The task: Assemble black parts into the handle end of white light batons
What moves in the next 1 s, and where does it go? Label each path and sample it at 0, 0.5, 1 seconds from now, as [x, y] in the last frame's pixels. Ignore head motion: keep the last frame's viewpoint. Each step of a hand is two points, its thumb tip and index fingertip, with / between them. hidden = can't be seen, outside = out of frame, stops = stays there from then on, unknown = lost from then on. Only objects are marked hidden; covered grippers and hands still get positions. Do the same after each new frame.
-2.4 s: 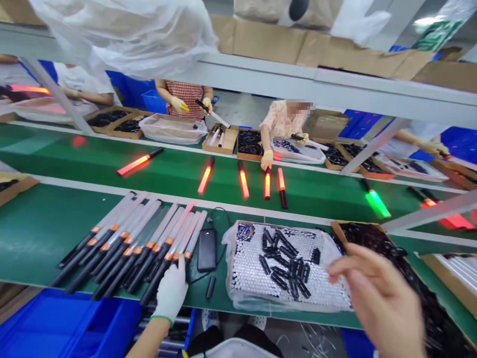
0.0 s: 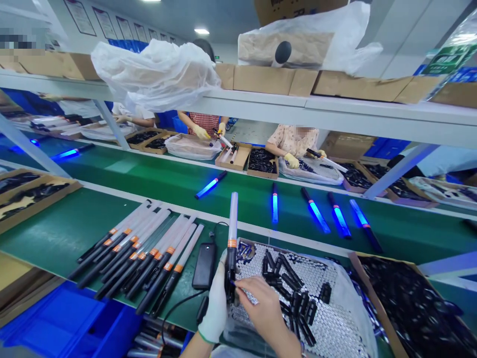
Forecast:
right hand: [242, 290]/[235, 288] [244, 300]/[238, 298] [254, 267]/[249, 268]

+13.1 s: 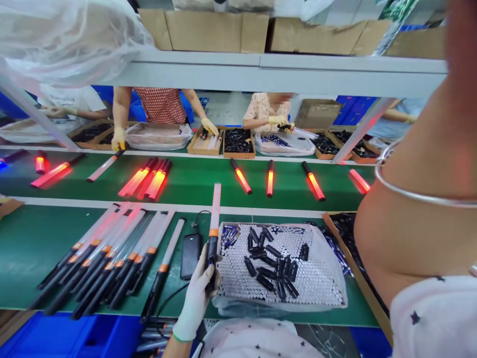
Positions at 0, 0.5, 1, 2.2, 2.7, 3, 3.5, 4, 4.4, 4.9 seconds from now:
white light baton with black handle: [214, 234] [206, 234] [208, 228] [217, 236] [214, 234] [213, 236] [209, 244] [231, 240] [247, 237] [253, 233]
small blue battery: hidden [223, 237] [216, 258] hidden hidden hidden hidden hidden hidden hidden
small blue battery: hidden hidden hidden hidden [232, 246] [232, 262] [199, 279] hidden hidden hidden
left hand: [216, 264]/[205, 247] [207, 263]/[198, 250] [204, 254]/[204, 239] [218, 273]/[207, 252] [216, 271]/[206, 249] [215, 262]/[205, 251] [201, 272]/[204, 261] unknown

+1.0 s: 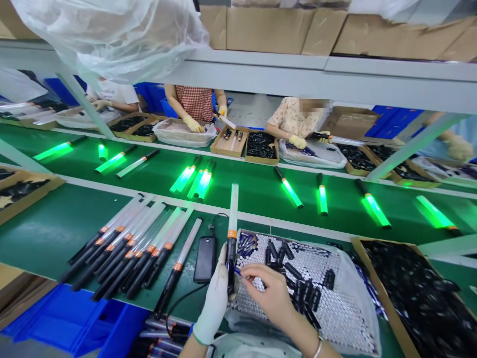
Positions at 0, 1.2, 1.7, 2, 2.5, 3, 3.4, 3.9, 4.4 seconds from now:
white light baton with black handle: [232, 236] [238, 245] [236, 243] [234, 245] [230, 253] [253, 252] [271, 252] [277, 248] [245, 236]
small blue battery: hidden hidden [254, 259] [256, 280] [221, 293] hidden hidden hidden hidden
left hand: [228, 265]/[225, 246] [238, 287]/[225, 259] [237, 285]/[225, 257] [236, 275]/[223, 258] [221, 283]/[222, 269] unknown
right hand: [247, 277]/[241, 275] [255, 247]/[252, 250] [262, 255]/[256, 253] [260, 267]/[253, 267] [227, 294]/[217, 289] [252, 295]/[249, 290] [276, 283]/[277, 264] [270, 254]/[269, 244] [266, 265]/[260, 262]

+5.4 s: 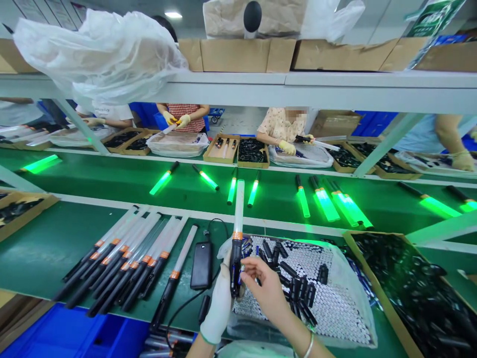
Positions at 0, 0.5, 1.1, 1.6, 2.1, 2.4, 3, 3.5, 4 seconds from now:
white light baton with black handle: [238, 237] [239, 239] [237, 247] [237, 245] [244, 243] [247, 248] [283, 242] [291, 238] [378, 235]
left hand: [227, 259]/[234, 247] [227, 263]/[234, 252] [238, 287]/[230, 258] [235, 267]/[230, 259] [230, 268]/[231, 260] [232, 271]/[233, 260] [261, 278]/[246, 255] [262, 282]/[246, 260] [292, 266]/[273, 245]
right hand: [243, 274]/[241, 264] [241, 279]/[238, 271] [263, 253]/[259, 248] [255, 253]/[252, 250] [241, 277]/[234, 276] [241, 277]/[235, 271] [286, 249]/[284, 245] [278, 253]/[277, 245] [389, 254]/[392, 251]

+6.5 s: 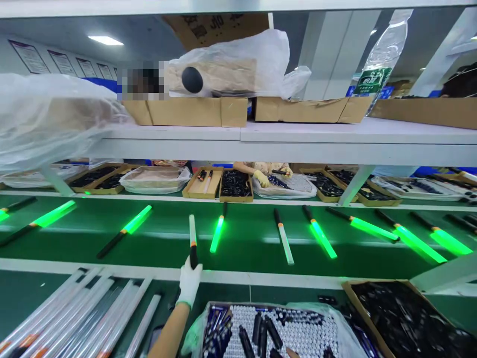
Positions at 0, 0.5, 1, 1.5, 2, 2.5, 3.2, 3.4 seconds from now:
white light baton with black handle: [193, 244] [230, 237] stops
white light baton with black handle: [139, 336] [139, 336] [139, 336] outside outside outside outside outside
left hand: [199, 265]/[194, 258] [204, 263]/[197, 258] outside outside outside outside outside outside

